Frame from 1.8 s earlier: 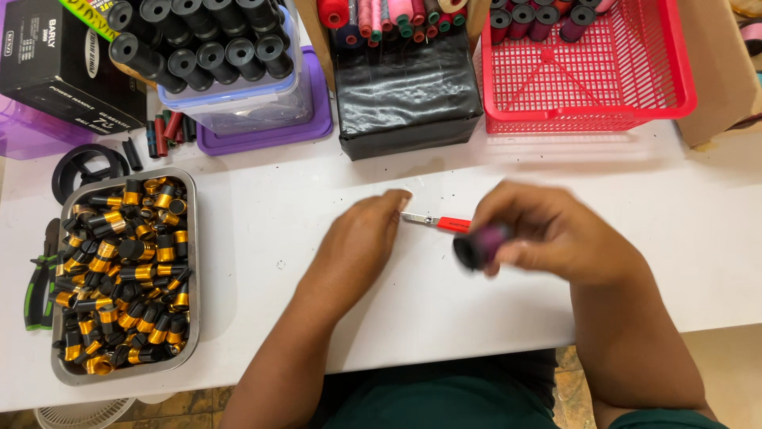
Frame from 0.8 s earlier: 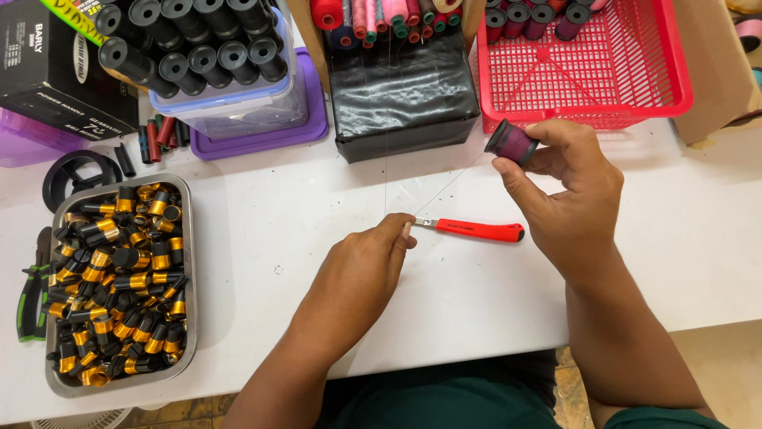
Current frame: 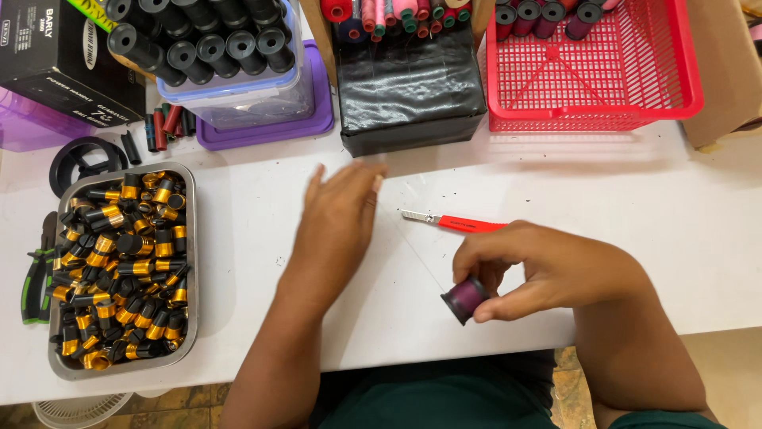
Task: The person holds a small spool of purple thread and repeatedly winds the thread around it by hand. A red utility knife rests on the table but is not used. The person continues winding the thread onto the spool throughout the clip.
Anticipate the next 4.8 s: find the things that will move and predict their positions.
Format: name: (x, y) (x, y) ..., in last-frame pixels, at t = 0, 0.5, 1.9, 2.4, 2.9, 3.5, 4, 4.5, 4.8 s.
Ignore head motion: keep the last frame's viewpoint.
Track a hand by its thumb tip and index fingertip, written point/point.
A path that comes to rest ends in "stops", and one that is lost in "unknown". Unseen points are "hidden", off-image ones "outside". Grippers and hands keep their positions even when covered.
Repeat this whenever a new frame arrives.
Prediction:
small black spool of purple thread: (466, 299) (493, 154) (464, 222) (519, 143) (509, 164) (483, 169) (504, 148) (507, 157) (484, 240)
left hand: (373, 184)/(386, 175) (395, 236)/(405, 233) (347, 173)/(353, 153) (409, 237)/(422, 227) (412, 231)/(425, 225) (368, 207)/(380, 185) (410, 226)/(417, 220) (411, 223)/(415, 225) (400, 209)/(406, 212)
right hand: (479, 320)/(465, 289) (487, 171)/(501, 147) (466, 242)/(466, 216) (507, 158)/(536, 139) (512, 186)/(530, 162) (477, 187)/(488, 163) (498, 158)/(517, 144) (506, 175)/(525, 147) (504, 248)/(488, 226)

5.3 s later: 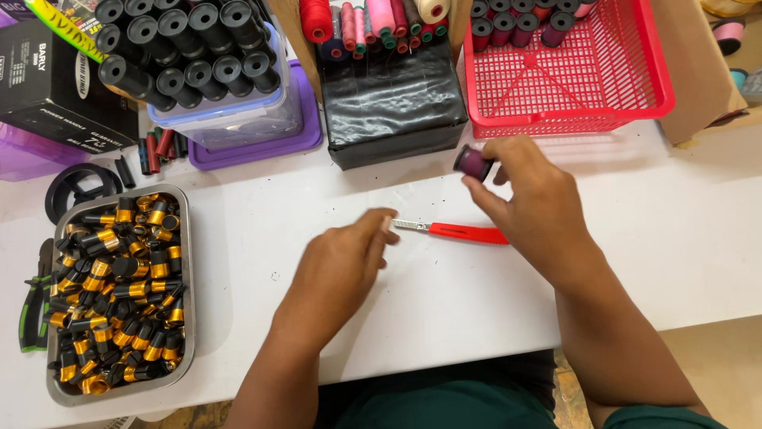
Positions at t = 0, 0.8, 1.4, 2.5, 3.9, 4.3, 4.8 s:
small black spool of purple thread: (474, 163) (493, 149) (485, 170) (486, 155) (484, 153) (489, 158) (458, 254)
left hand: (385, 228)/(397, 221) (399, 225)/(406, 220) (390, 220)/(394, 224) (403, 233)/(408, 235) (394, 232)/(404, 224) (395, 226)/(401, 225) (380, 210)/(389, 212)
right hand: (469, 180)/(486, 160) (485, 162)/(512, 146) (491, 186)/(503, 165) (480, 166)/(503, 149) (480, 164)/(499, 150) (483, 176)/(510, 149) (478, 260)/(464, 239)

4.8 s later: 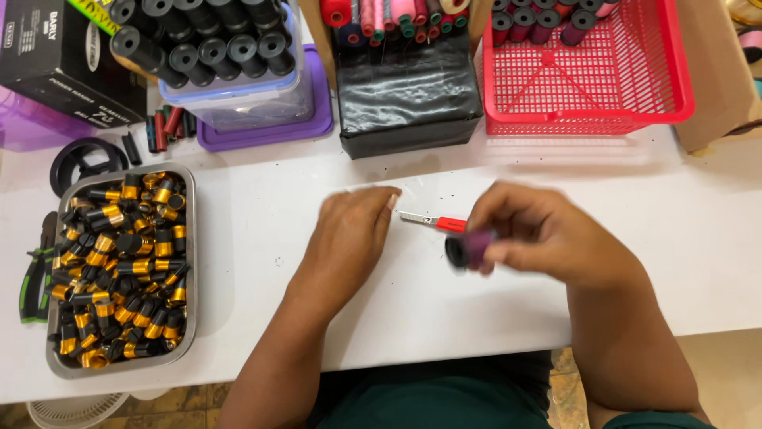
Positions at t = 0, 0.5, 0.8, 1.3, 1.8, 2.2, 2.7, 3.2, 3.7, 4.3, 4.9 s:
small black spool of purple thread: (469, 248) (485, 164) (499, 150) (497, 151) (503, 149) (515, 146) (474, 260) (493, 157) (515, 138) (525, 136) (527, 141)
left hand: (391, 200)/(399, 203) (389, 213)/(402, 205) (402, 219)/(411, 222) (406, 234)/(421, 237) (406, 229)/(416, 231) (401, 226)/(410, 232) (390, 210)/(397, 206) (380, 203)/(389, 188) (404, 231)/(411, 232) (403, 236)/(415, 237) (400, 228)/(411, 235)
right hand: (490, 255)/(476, 234) (478, 178)/(495, 160) (493, 160)/(515, 145) (491, 161)/(514, 148) (496, 159)/(520, 145) (509, 166)/(541, 143) (493, 269)/(478, 241) (484, 169)/(501, 154) (509, 149)/(531, 134) (515, 153)/(547, 132) (526, 160)/(555, 140)

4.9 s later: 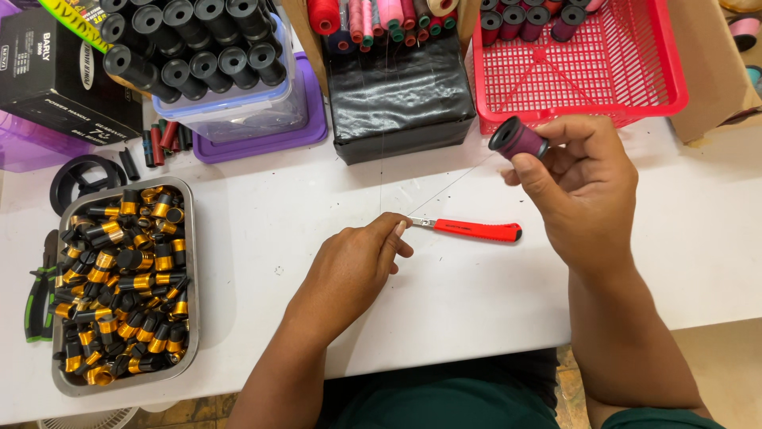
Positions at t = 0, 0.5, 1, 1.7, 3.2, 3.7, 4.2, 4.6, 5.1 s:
small black spool of purple thread: (518, 141) (457, 269) (494, 146) (549, 116) (442, 251) (474, 165) (501, 141) (516, 133) (499, 154)
left hand: (396, 232)/(408, 239) (368, 195)/(379, 192) (374, 227)/(393, 216) (366, 240)/(382, 232) (346, 191)/(361, 189) (365, 212)/(385, 205) (379, 219)/(391, 217) (387, 221)/(397, 222) (381, 221)/(391, 218)
right hand: (518, 160)/(546, 139) (471, 282)/(457, 255) (490, 160)/(502, 143) (537, 132)/(574, 114) (447, 265)/(441, 245) (471, 180)/(480, 162) (496, 154)/(522, 135) (509, 151)/(540, 134) (515, 163)/(525, 149)

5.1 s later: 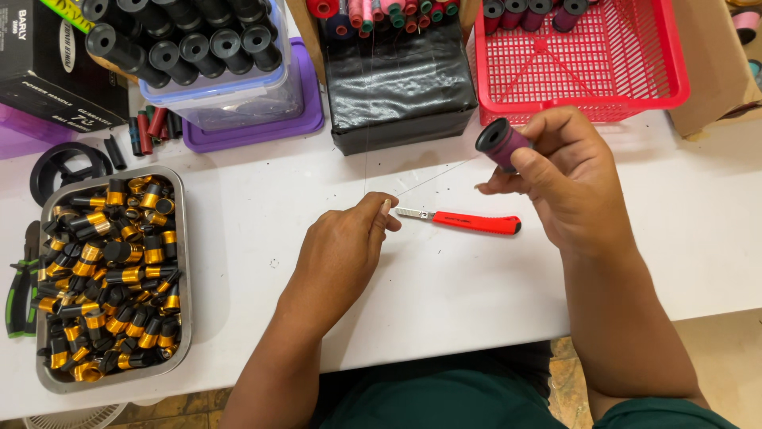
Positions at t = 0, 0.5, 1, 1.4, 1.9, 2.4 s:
small black spool of purple thread: (504, 144) (459, 273) (476, 152) (482, 149) (479, 166) (438, 245)
left hand: (381, 212)/(392, 209) (374, 198)/(385, 188) (388, 214)/(400, 206) (399, 221)/(406, 217) (383, 219)/(394, 210) (364, 186)/(372, 177)
right hand: (520, 153)/(530, 140) (476, 281)/(462, 258) (471, 168)/(491, 149) (476, 164)/(503, 148) (484, 187)/(502, 160) (444, 260)/(437, 240)

